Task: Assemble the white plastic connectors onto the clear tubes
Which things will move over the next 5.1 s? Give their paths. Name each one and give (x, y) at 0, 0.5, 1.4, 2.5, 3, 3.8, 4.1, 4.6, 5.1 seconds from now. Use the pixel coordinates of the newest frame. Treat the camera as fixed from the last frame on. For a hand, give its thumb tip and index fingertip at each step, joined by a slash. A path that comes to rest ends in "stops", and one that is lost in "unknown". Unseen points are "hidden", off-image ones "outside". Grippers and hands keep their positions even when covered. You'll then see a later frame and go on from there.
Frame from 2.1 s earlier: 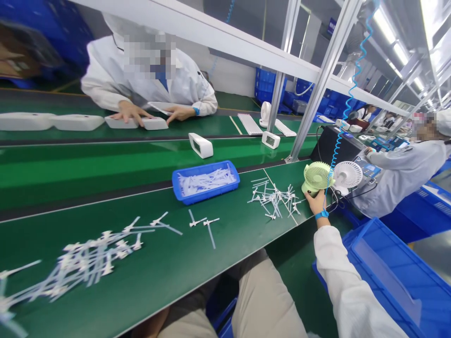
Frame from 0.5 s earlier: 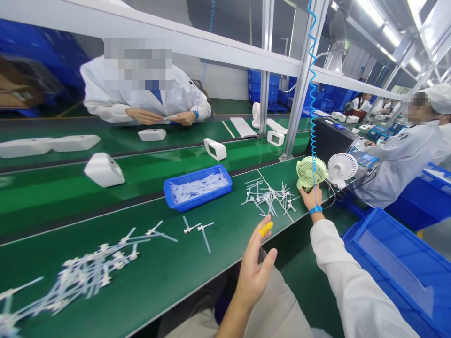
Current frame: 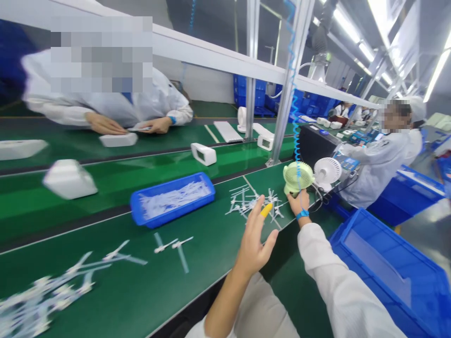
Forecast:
white connector with clear tubes: (179, 245) (179, 245) (179, 245) (179, 245) (179, 245) (179, 245) (179, 245) (185, 227) (183, 227)
left hand: (271, 230)/(270, 206) (256, 238)/(259, 224) (255, 238)/(259, 222) (237, 258)/(247, 245) (171, 264)/(168, 244) (141, 260)/(136, 244) (144, 216)/(152, 207) (152, 211)/(156, 204) (150, 206)/(152, 205)
right hand: (286, 193)/(296, 189) (285, 192)/(296, 188) (286, 189)/(296, 186) (292, 190)/(293, 180) (275, 191)/(275, 180) (186, 242)/(185, 242) (190, 227)/(193, 228) (186, 226)/(186, 225) (183, 227)/(185, 226)

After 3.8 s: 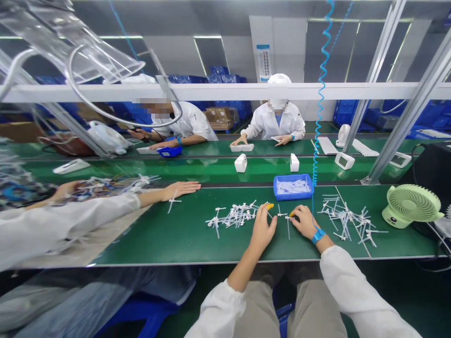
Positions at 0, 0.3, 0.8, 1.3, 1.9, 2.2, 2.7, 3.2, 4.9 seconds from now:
small green desk fan: (411, 206) (411, 206) (411, 206) (411, 206) (411, 206) (410, 205) (411, 206) (411, 206) (395, 203)
white connector with clear tubes: (288, 218) (288, 218) (295, 208) (294, 207) (293, 213) stops
left hand: (274, 215)/(274, 205) (279, 190)/(283, 187) (281, 189)/(283, 187) (281, 186)/(281, 186) stops
right hand: (291, 218)/(291, 218) (296, 209)/(297, 211) (296, 207)/(295, 206) (295, 207)/(294, 207) (365, 224)/(363, 222) (389, 220)/(408, 215) (391, 222)/(410, 221) (389, 219)/(409, 218) (382, 233)/(384, 228)

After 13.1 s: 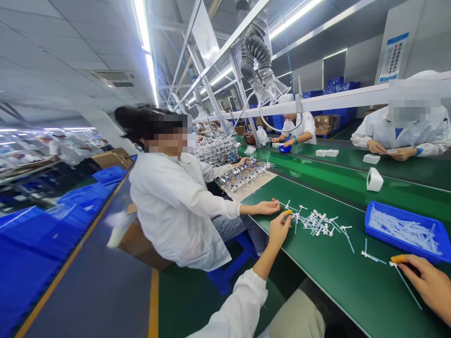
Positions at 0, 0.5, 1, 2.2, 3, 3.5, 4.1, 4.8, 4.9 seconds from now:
left hand: (291, 216)/(292, 213) (291, 216)/(293, 214) (292, 217)/(290, 209) (360, 253)/(354, 240) (357, 246)/(355, 246) (357, 245)/(357, 246) (359, 246)/(358, 243) (358, 246)/(353, 244) (358, 245)/(353, 243)
right hand: (398, 264)/(394, 261) (400, 265)/(395, 262) (397, 261)/(393, 258) (390, 261)/(381, 259) (403, 261)/(386, 257) (399, 259)/(386, 258) (395, 258)/(385, 256) (392, 255)/(381, 252) (392, 254)/(381, 253)

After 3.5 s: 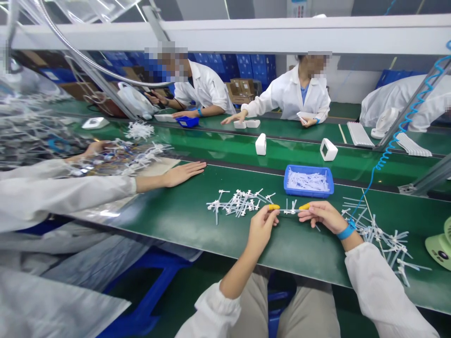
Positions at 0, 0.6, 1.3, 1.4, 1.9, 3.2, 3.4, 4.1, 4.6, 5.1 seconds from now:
left hand: (278, 211)/(279, 210) (280, 211)/(280, 208) (279, 211)/(277, 209) (279, 210)/(277, 209) (280, 210)/(280, 209) (286, 216)/(286, 213) (284, 212)/(283, 208) (283, 209)/(280, 202) (283, 211)/(282, 202) (287, 215)/(287, 209)
right hand: (307, 208)/(301, 210) (305, 208)/(300, 209) (303, 206)/(297, 207) (303, 206)/(297, 207) (305, 205)/(299, 205) (300, 213)/(296, 211) (305, 209)/(299, 207) (368, 214)/(371, 216) (373, 208)/(371, 212) (326, 224)/(327, 222)

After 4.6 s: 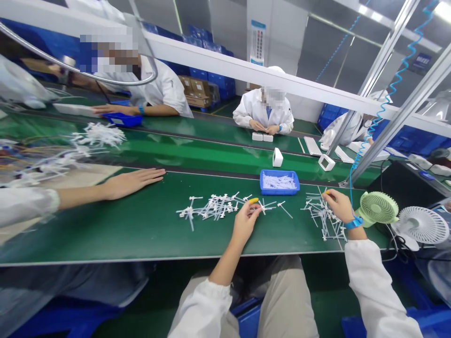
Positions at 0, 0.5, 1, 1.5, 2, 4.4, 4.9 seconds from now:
white connector with clear tubes: (263, 207) (267, 209) (270, 211) (274, 215) (274, 218) (106, 205) (108, 213)
clear tube piece: hidden (288, 217) (276, 219) (283, 216) (286, 218) hidden hidden
left hand: (261, 208)/(258, 202) (265, 211)/(264, 207) (267, 212)/(266, 211) (270, 216)/(269, 213) (271, 218)/(273, 217) (107, 207)/(108, 209) (98, 214)/(102, 214)
right hand: (324, 196)/(323, 199) (296, 210)/(296, 211) (282, 216)/(284, 216) (282, 217)/(285, 216) (278, 219)/(283, 217) unknown

